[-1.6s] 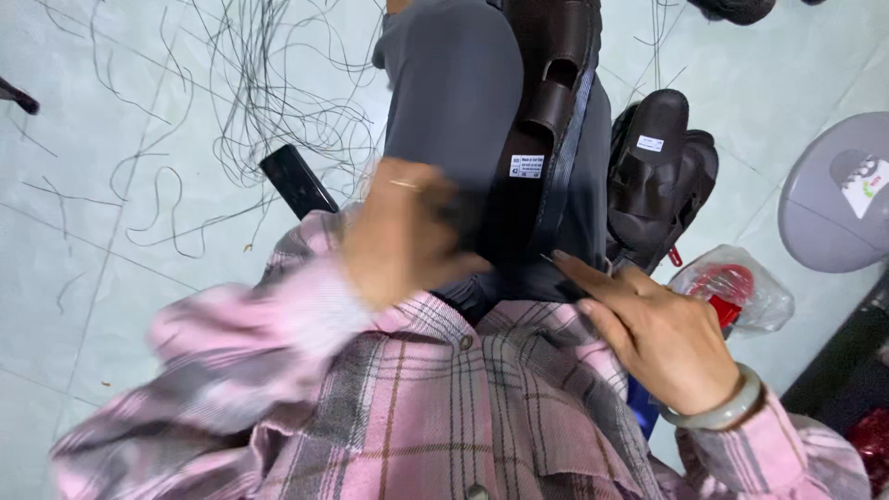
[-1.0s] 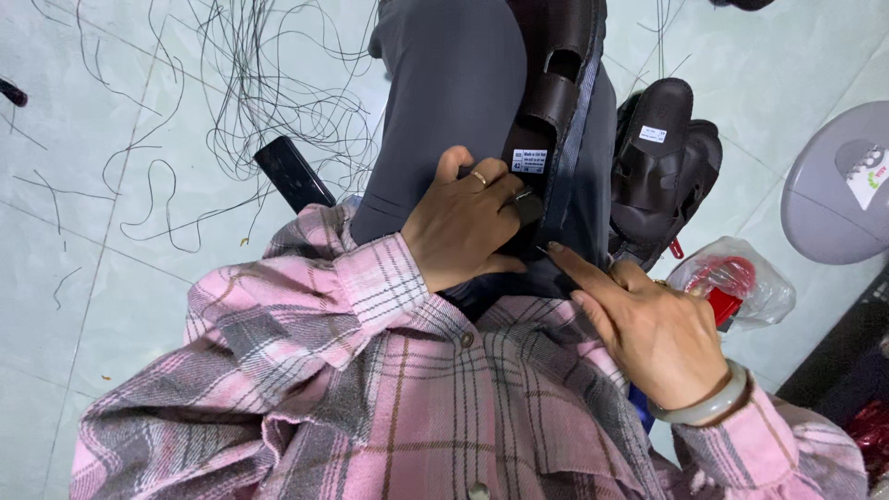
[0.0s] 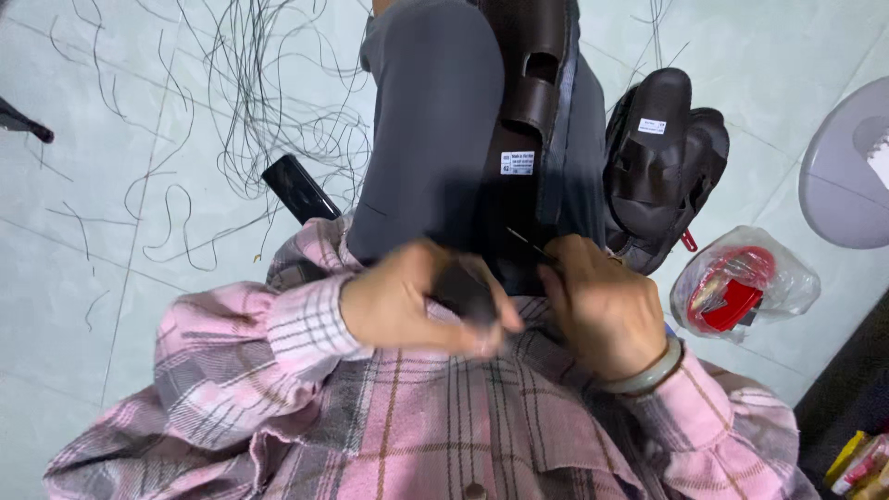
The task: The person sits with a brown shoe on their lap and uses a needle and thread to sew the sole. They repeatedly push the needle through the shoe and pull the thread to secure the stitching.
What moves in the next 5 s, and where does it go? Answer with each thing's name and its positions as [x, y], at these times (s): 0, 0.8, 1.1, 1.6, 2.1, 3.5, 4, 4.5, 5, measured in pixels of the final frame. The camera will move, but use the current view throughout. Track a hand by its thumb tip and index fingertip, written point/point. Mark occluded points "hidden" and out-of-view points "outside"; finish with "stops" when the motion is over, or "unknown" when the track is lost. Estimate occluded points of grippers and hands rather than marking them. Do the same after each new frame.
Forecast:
sewing awl needle: [539, 251] [677, 336] [652, 311] hidden hidden [540, 242] stops
left hand: [499, 333]/[514, 295] [516, 248]/[474, 253] [407, 165]/[391, 162] [525, 340]/[518, 324] [418, 210]/[406, 243] [512, 280]/[505, 207] [517, 260]/[513, 201] [502, 305]/[485, 296] [500, 236]/[480, 235]
right hand: [543, 270]/[559, 250] [677, 369]/[663, 318] [613, 325]/[632, 324] [548, 302]/[521, 273] [616, 265]/[626, 220] [579, 277]/[553, 232] [566, 272]/[556, 239] [553, 269]/[556, 210] [558, 261]/[548, 210]

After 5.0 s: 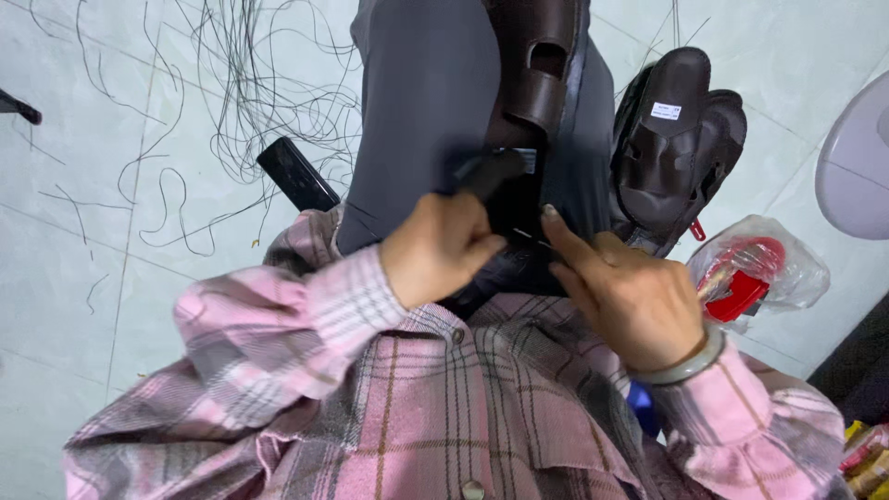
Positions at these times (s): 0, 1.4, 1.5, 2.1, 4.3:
brown leather sandal: [532, 106] [532, 106] [532, 106] [532, 106] [545, 122]
sewing awl needle: [542, 243] [597, 273] [600, 274] [616, 280] [576, 195]
black stitching thread: hidden [594, 252] [542, 279] [539, 255] hidden
left hand: [501, 243]/[479, 241] [512, 272]/[459, 275] [532, 283]/[492, 286] [476, 237]/[450, 251] [36, 140]/[44, 140]
right hand: [561, 269]/[553, 216] [556, 265]/[546, 274] [567, 267]/[554, 266] [577, 264]/[581, 271] [542, 197]/[607, 115]

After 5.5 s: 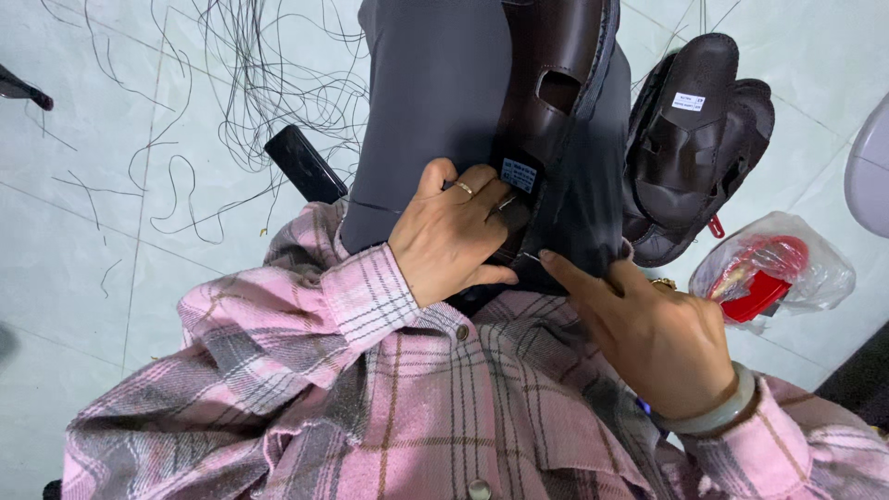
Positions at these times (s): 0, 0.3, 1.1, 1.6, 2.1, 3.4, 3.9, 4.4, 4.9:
sewing awl needle: [539, 260] [580, 279] [550, 259] [558, 258] [593, 335] hidden hidden [587, 304] hidden
black stitching thread: [382, 208] [384, 209] [389, 211] hidden hidden [430, 190] [463, 232] [418, 222] [424, 231]
left hand: [512, 292]/[500, 221] [506, 274]/[514, 214] [502, 286]/[492, 281] [501, 273]/[502, 227] [490, 244]/[468, 253] [557, 339]/[533, 321] [429, 223]/[435, 217] [296, 38]/[312, 84] [290, 152]/[355, 138]
right hand: [571, 298]/[554, 253] [586, 292]/[554, 250] [549, 276]/[563, 253] [578, 283]/[553, 233] [618, 360]/[610, 343] [573, 300]/[558, 270] [623, 271]/[632, 267] [608, 261]/[601, 288] [611, 289]/[588, 243]

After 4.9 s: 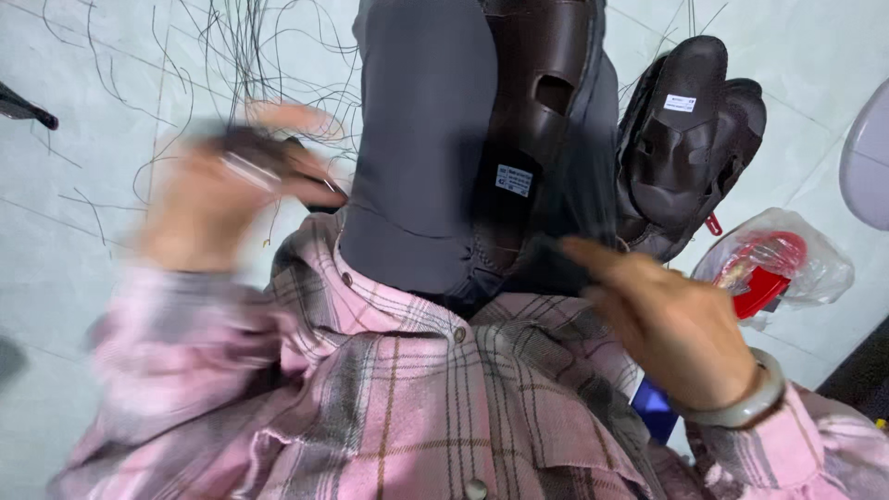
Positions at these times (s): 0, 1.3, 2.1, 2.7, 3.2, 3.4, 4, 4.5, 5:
sewing awl needle: hidden [541, 256] [535, 254] [544, 260] [557, 253] [579, 270] [594, 279] [586, 338] [827, 241]
black stitching thread: [417, 236] [417, 241] [404, 233] [501, 252] [517, 243] [550, 260] [537, 255] [526, 250] [559, 270]
left hand: [283, 163]/[346, 149] [306, 232]/[276, 234] [178, 201]/[174, 186] [500, 338]/[481, 331] [503, 285]/[493, 258] [523, 253]/[487, 255] [427, 204]/[413, 189] [481, 265]/[454, 266] [451, 239]/[420, 247]
right hand: [599, 288]/[575, 243] [553, 281]/[561, 265] [539, 277]/[565, 274] [543, 276]/[557, 251] [576, 280]/[555, 221] [627, 307]/[588, 240] [565, 310]/[584, 277] [573, 282]/[530, 256] [777, 245]/[797, 208]

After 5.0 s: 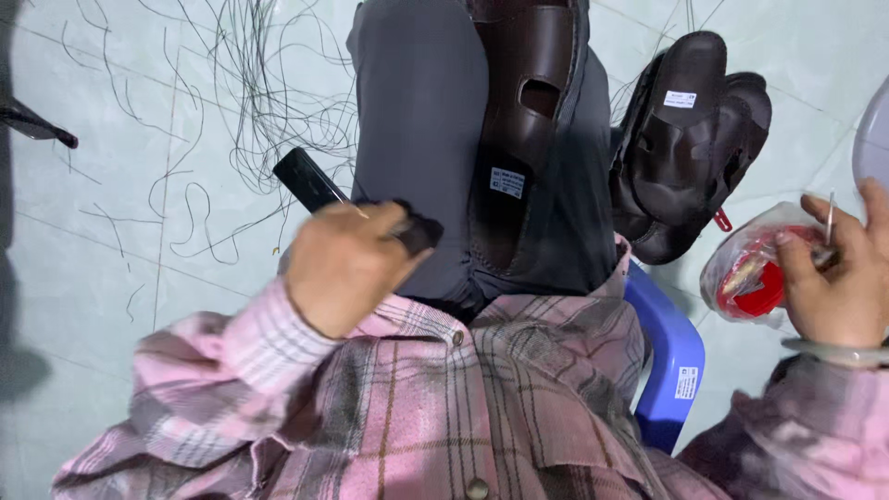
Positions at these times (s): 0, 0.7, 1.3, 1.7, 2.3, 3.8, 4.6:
brown leather sandal: [525, 128] [525, 128] [525, 128] [525, 130] [531, 133] [528, 146] [531, 149]
sewing awl needle: [828, 233] [671, 242] [541, 250] [538, 247] [529, 252] [566, 255] [579, 298]
black stitching thread: [556, 269] [406, 250] [416, 220] [375, 139] [362, 188] hidden [506, 286]
left hand: [441, 241]/[412, 249] [321, 108]/[319, 113] [217, 134]/[197, 118] [516, 291]/[483, 232] [497, 277]/[457, 254] [502, 272]/[461, 277] [464, 268]/[426, 279]
right hand: [776, 239]/[796, 201] [630, 255]/[631, 292] [584, 287]/[557, 240] [583, 285]/[552, 240] [558, 266]/[561, 283] [603, 335]/[575, 267] [535, 288]/[532, 291]

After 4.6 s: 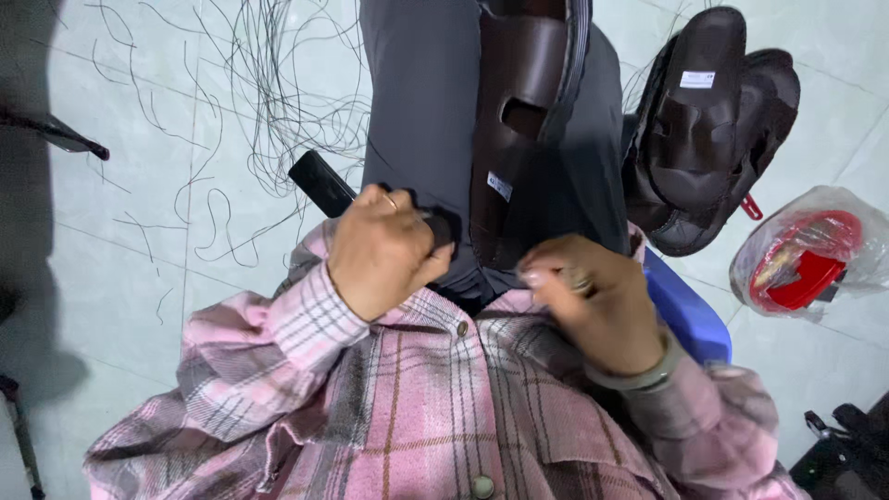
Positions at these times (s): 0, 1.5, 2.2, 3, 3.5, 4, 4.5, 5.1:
brown leather sandal: [520, 125] [529, 116] [526, 117] [537, 119] [537, 121] [531, 118] stops
sewing awl needle: [575, 279] [651, 264] [526, 245] [531, 243] [554, 249] [571, 256] [592, 266] [852, 235]
black stitching thread: [500, 269] hidden [365, 182] [373, 198] [375, 207] [424, 211] [477, 217] [556, 246]
left hand: [458, 253]/[420, 265] [519, 272]/[490, 258] [505, 279]/[460, 229] [481, 316]/[465, 315] [499, 265]/[479, 242] [442, 208]/[442, 202] [481, 237]/[453, 245] [444, 234]/[442, 211]
right hand: [529, 270]/[526, 274] [602, 258]/[623, 262] [566, 285]/[542, 239] [538, 264]/[555, 258] [574, 279]/[548, 218] [634, 330]/[609, 325] [537, 257]/[538, 269] [799, 243]/[823, 194]

